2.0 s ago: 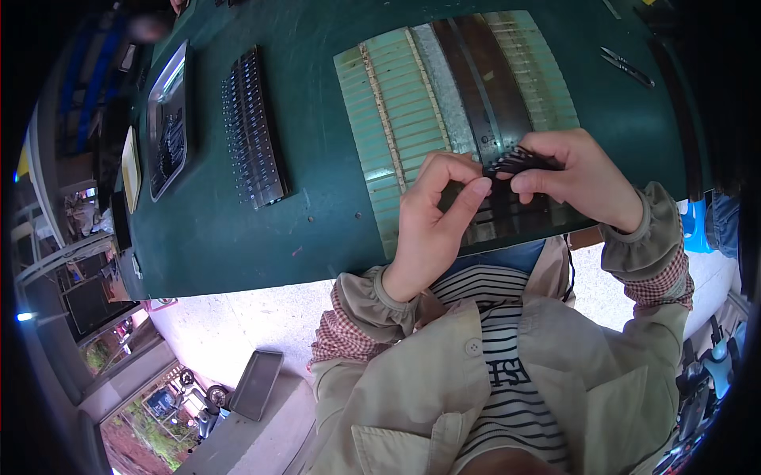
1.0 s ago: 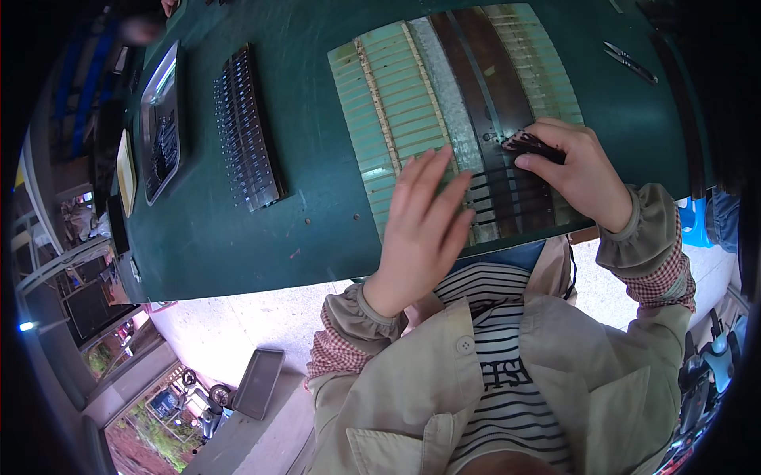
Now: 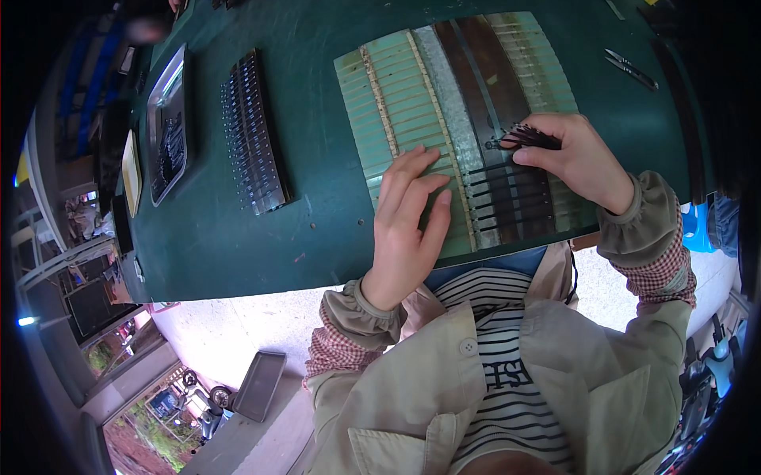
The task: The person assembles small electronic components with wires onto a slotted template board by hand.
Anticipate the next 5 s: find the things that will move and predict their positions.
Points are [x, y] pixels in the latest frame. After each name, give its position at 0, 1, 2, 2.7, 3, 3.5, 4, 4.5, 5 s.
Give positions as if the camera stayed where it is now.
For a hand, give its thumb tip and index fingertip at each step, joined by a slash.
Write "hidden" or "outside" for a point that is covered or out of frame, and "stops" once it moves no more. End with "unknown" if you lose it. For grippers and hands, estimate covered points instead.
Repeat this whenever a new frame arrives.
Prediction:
bundle of black wired components: [530, 138] [527, 151] [518, 120] [533, 132] [691, 114] [564, 146] [520, 122] [517, 101] [513, 128]
left hand: [440, 193]/[442, 182] [480, 178]/[481, 173] [438, 178]/[442, 166] [462, 198]/[469, 163] [466, 208]/[471, 170] [468, 195]/[472, 175] [426, 171]/[421, 162] [415, 169]/[413, 157] [445, 189]/[455, 157]
right hand: [520, 156]/[516, 144] [524, 172]/[520, 164] [505, 141]/[503, 127] [525, 138]/[527, 122] [660, 102]/[650, 92] [555, 160]/[542, 168] [497, 143]/[498, 139] [500, 124]/[492, 115] [510, 133]/[506, 118]

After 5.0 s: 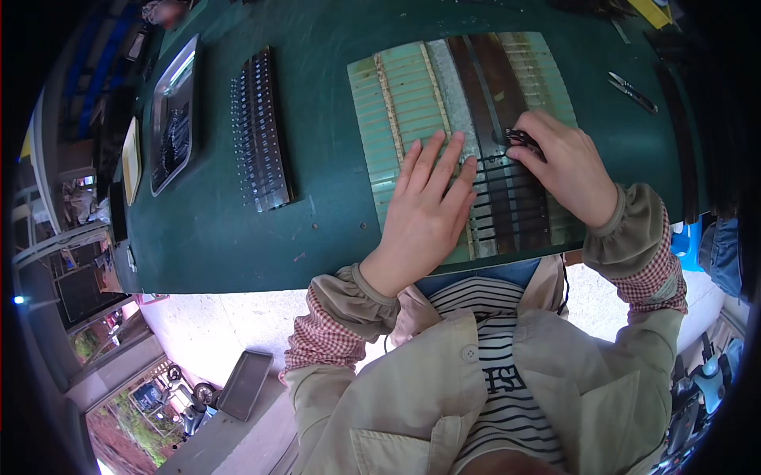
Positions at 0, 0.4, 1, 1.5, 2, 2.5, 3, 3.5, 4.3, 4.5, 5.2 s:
bundle of black wired components: [524, 141] [525, 157] [531, 107] [522, 118] [521, 117] [522, 91] [521, 97] [517, 123] [479, 105] [506, 87] [503, 76]
left hand: [460, 193]/[473, 164] [482, 174]/[482, 162] [441, 150]/[443, 140] [461, 166]/[471, 136] [469, 153]/[475, 138] unknown
right hand: [521, 146]/[519, 131] [521, 174]/[514, 174] [515, 125]/[510, 115] [513, 127]/[513, 117] [511, 134]/[507, 129] [510, 107]/[508, 101] [511, 107]/[509, 98] [527, 131]/[523, 133] [483, 120]/[481, 119] [498, 103]/[490, 101] [491, 90]/[487, 87]

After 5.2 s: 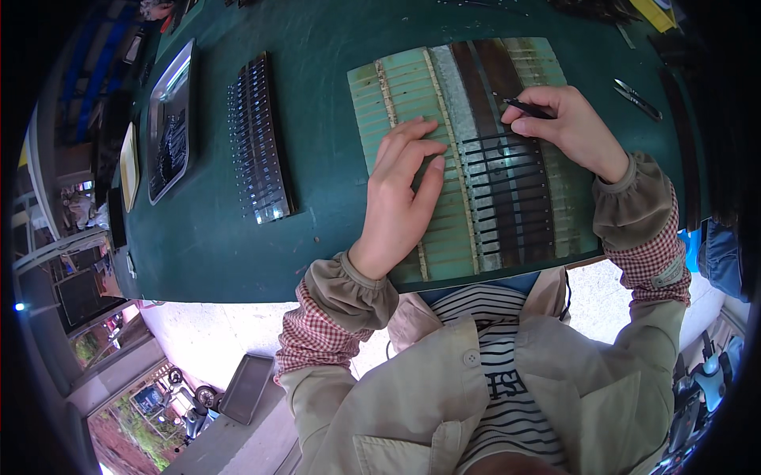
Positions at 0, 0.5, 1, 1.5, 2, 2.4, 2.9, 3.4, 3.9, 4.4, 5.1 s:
bundle of black wired components: [529, 109] [567, 110] [543, 88] [530, 61] [519, 74] [541, 58] [525, 58] [503, 59] [516, 50] [489, 53] [504, 43]
left hand: [439, 162]/[443, 145] [463, 188]/[467, 154] [466, 132]/[460, 122] [427, 107]/[431, 93] [427, 119]/[445, 91] [437, 121]/[450, 89] [438, 84]/[440, 77] [448, 99]/[455, 77] [461, 91]/[459, 72] [472, 71]/[463, 63] [416, 78]/[419, 60]
right hand: [516, 126]/[511, 120] [557, 121]/[553, 117] [531, 109]/[523, 105] [519, 74]/[507, 69] [509, 83]/[500, 73] [529, 71]/[525, 66] [514, 70]/[507, 65] [492, 69]/[490, 62] [519, 59]/[506, 56] [496, 59]/[495, 60] [494, 52]/[488, 43]

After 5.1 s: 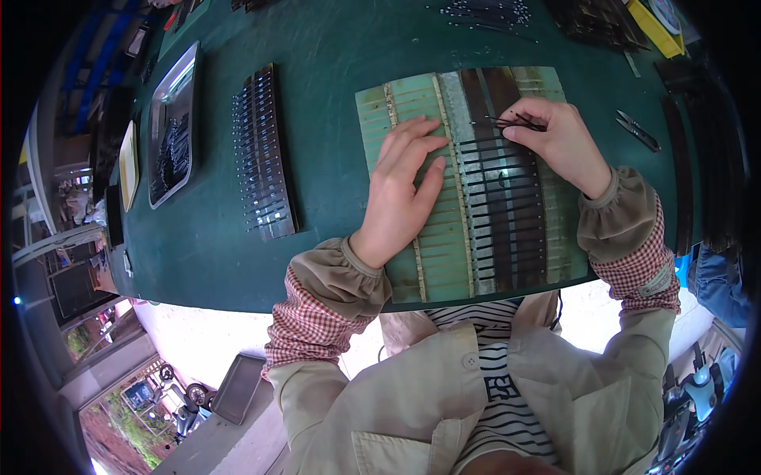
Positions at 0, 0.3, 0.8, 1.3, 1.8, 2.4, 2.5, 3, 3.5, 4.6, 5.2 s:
bundle of black wired components: [521, 122] [517, 119] [515, 129] [523, 135] [519, 107] [521, 118] [543, 114] [542, 104] hidden hidden hidden
left hand: [437, 160]/[441, 142] [436, 159]/[440, 142] [453, 173]/[465, 145] [470, 161]/[472, 144] [444, 140]/[449, 132] [457, 154]/[472, 133] [457, 159]/[470, 136] [459, 133]/[461, 124] [444, 131]/[448, 111] [431, 109]/[432, 98] [434, 118]/[444, 99]
right hand: [510, 132]/[505, 120] [507, 129]/[504, 117] [504, 136]/[505, 124] [523, 150]/[510, 143] [507, 118]/[500, 110] [513, 120]/[508, 107] [530, 116]/[525, 104] [523, 114]/[513, 110] [501, 105]/[495, 99] [506, 88]/[493, 75] [496, 89]/[487, 77]

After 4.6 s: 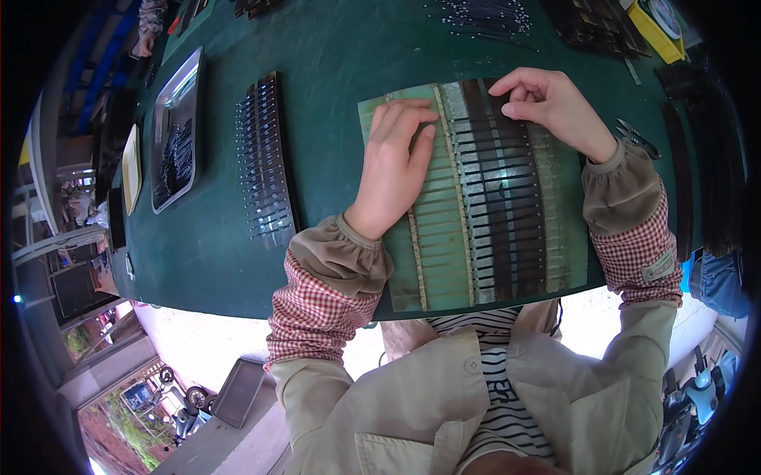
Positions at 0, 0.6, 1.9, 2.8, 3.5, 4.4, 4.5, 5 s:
bundle of black wired components: hidden hidden outside outside [497, 59] [521, 64] [518, 55] [480, 68]
left hand: [433, 130]/[434, 120] [436, 138]/[446, 120] [324, 162]/[323, 140] [372, 125]/[370, 104] [413, 95]/[415, 89] [425, 117]/[440, 91] [427, 112]/[436, 86] [459, 80]/[455, 76]
right hand: [506, 109]/[495, 94] [497, 108]/[488, 96] [401, 3]/outside outside/[497, 0] [489, 74]/[481, 75] [507, 69]/[501, 60] [509, 70]/[502, 66] [481, 82]/[477, 88]

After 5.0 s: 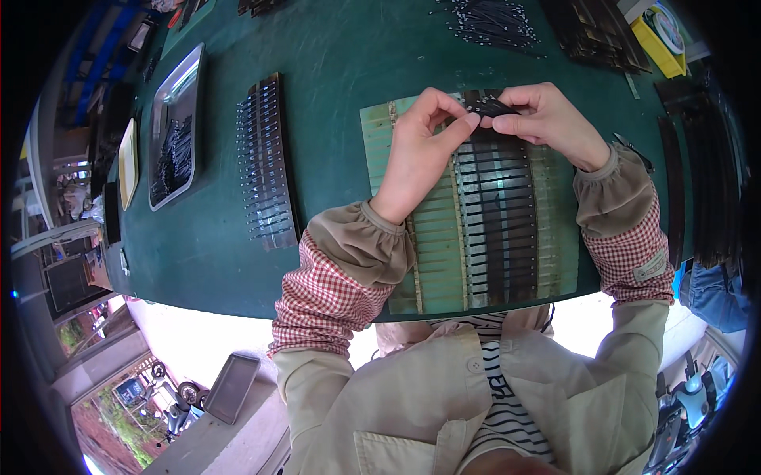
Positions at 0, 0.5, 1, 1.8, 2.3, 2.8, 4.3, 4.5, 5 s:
bundle of black wired components: [492, 107] [492, 102] [486, 104] [508, 80] [495, 93] [500, 92] hidden hidden hidden
green tape roll: hidden hidden hidden hidden hidden hidden [359, 340] [359, 340] [376, 373]
left hand: [473, 118]/[469, 114] [459, 117]/[457, 118] [452, 122]/[452, 122] [431, 116]/[435, 107] [437, 124]/[447, 106] [455, 117]/[458, 106] [306, 433]/[294, 433] [321, 453]/[314, 446] outside
right hand: [493, 122]/[487, 125] [486, 110]/[486, 114] [479, 116]/[483, 118] [496, 94]/[491, 88] [489, 98]/[486, 90] [496, 106]/[488, 103] [554, 183]/[547, 164] [546, 374]/[542, 358] outside

